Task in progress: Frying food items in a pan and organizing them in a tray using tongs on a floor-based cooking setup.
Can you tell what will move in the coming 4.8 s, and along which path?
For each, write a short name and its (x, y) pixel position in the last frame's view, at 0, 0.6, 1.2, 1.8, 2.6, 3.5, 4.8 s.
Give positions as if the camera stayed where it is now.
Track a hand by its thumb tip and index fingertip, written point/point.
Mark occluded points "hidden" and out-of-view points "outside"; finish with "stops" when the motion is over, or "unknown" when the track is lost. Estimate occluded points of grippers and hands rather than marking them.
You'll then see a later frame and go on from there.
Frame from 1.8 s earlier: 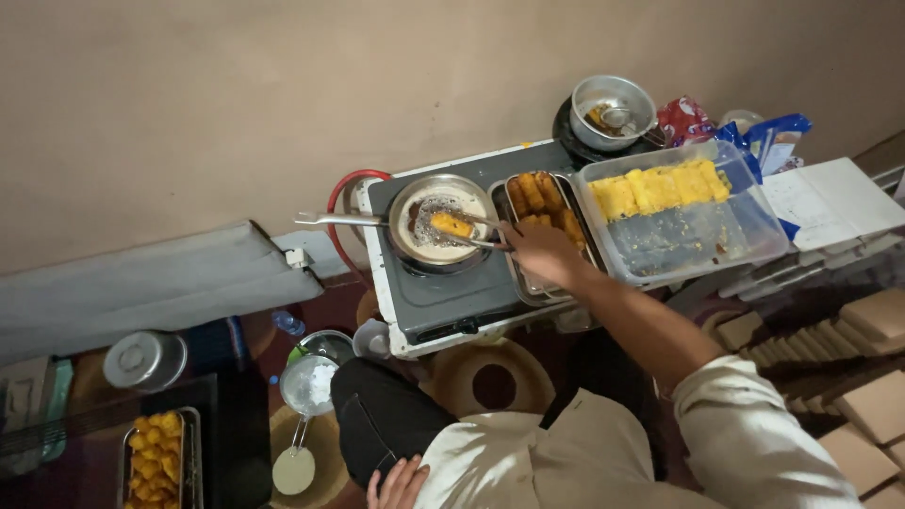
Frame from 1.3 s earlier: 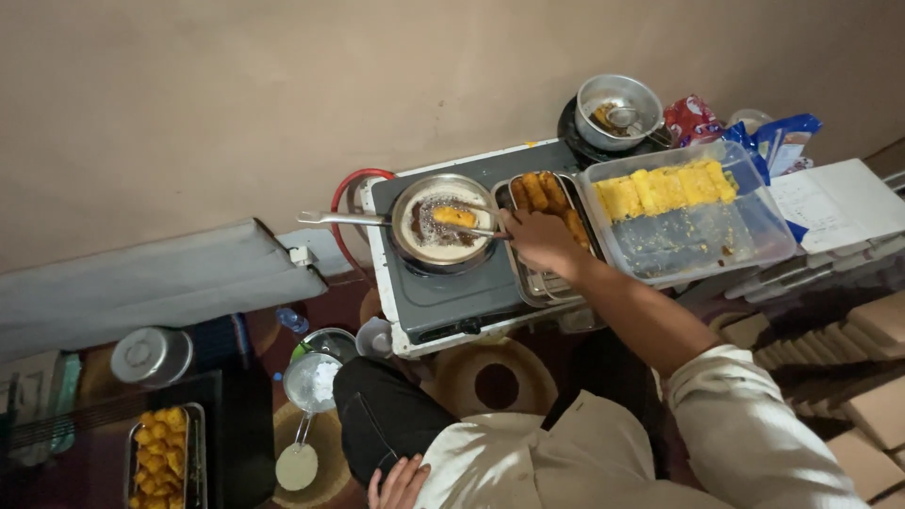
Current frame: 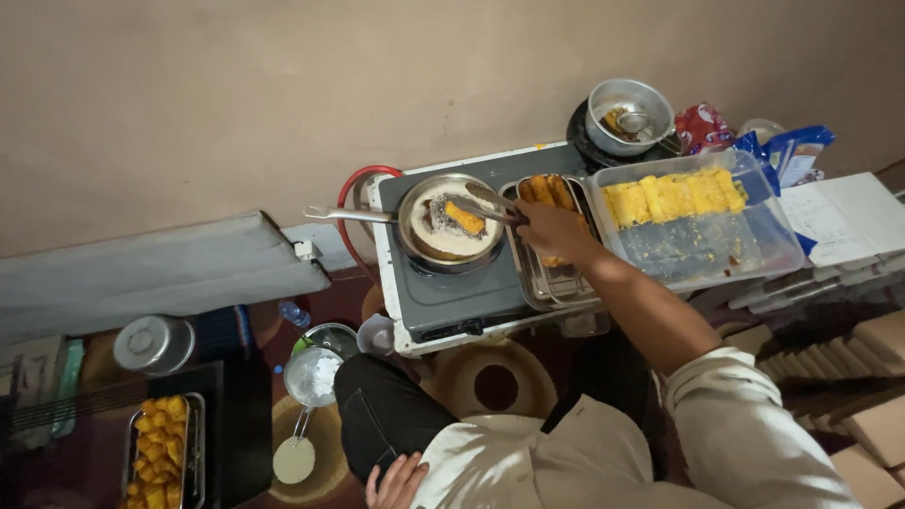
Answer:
metal tongs: (492, 208) (484, 225) (482, 226) (480, 227) (486, 223) stops
yellow breaded roll: (464, 218) (458, 219) (454, 221) (449, 222) (442, 215) (454, 216) (458, 215)
right hand: (520, 229)/(516, 214) (508, 240)/(496, 213) (506, 244)/(498, 218) (507, 246)/(496, 224) (512, 237)/(496, 210) stops

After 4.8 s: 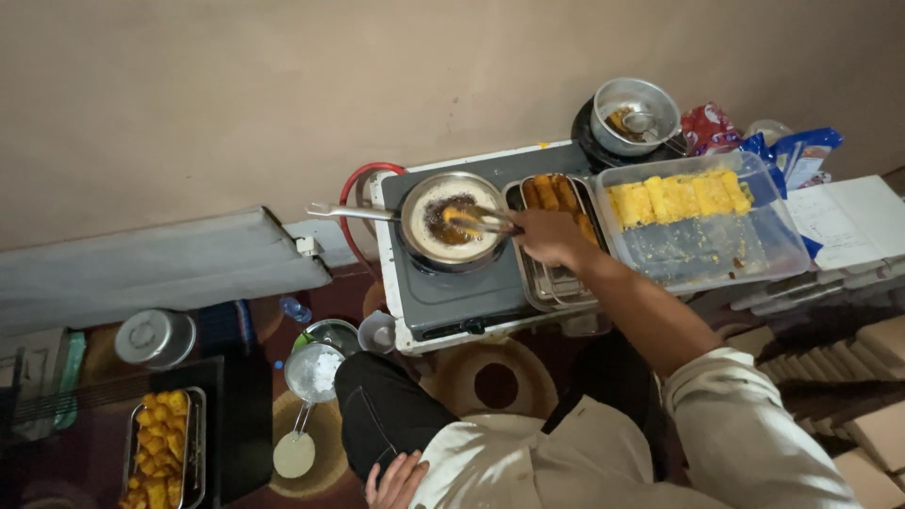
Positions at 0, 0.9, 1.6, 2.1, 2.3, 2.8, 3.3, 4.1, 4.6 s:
metal tongs: (492, 221) (493, 214) (493, 217) (487, 229) (489, 228) (486, 221) (483, 220) (568, 259) (565, 275)
right hand: (517, 235)/(499, 216) (516, 231)/(504, 218) (522, 230)/(497, 210) (514, 243)/(499, 217) (514, 242)/(497, 216) (514, 233)/(503, 223) (515, 230)/(495, 218) (594, 289)/(615, 256) (581, 292)/(605, 263)

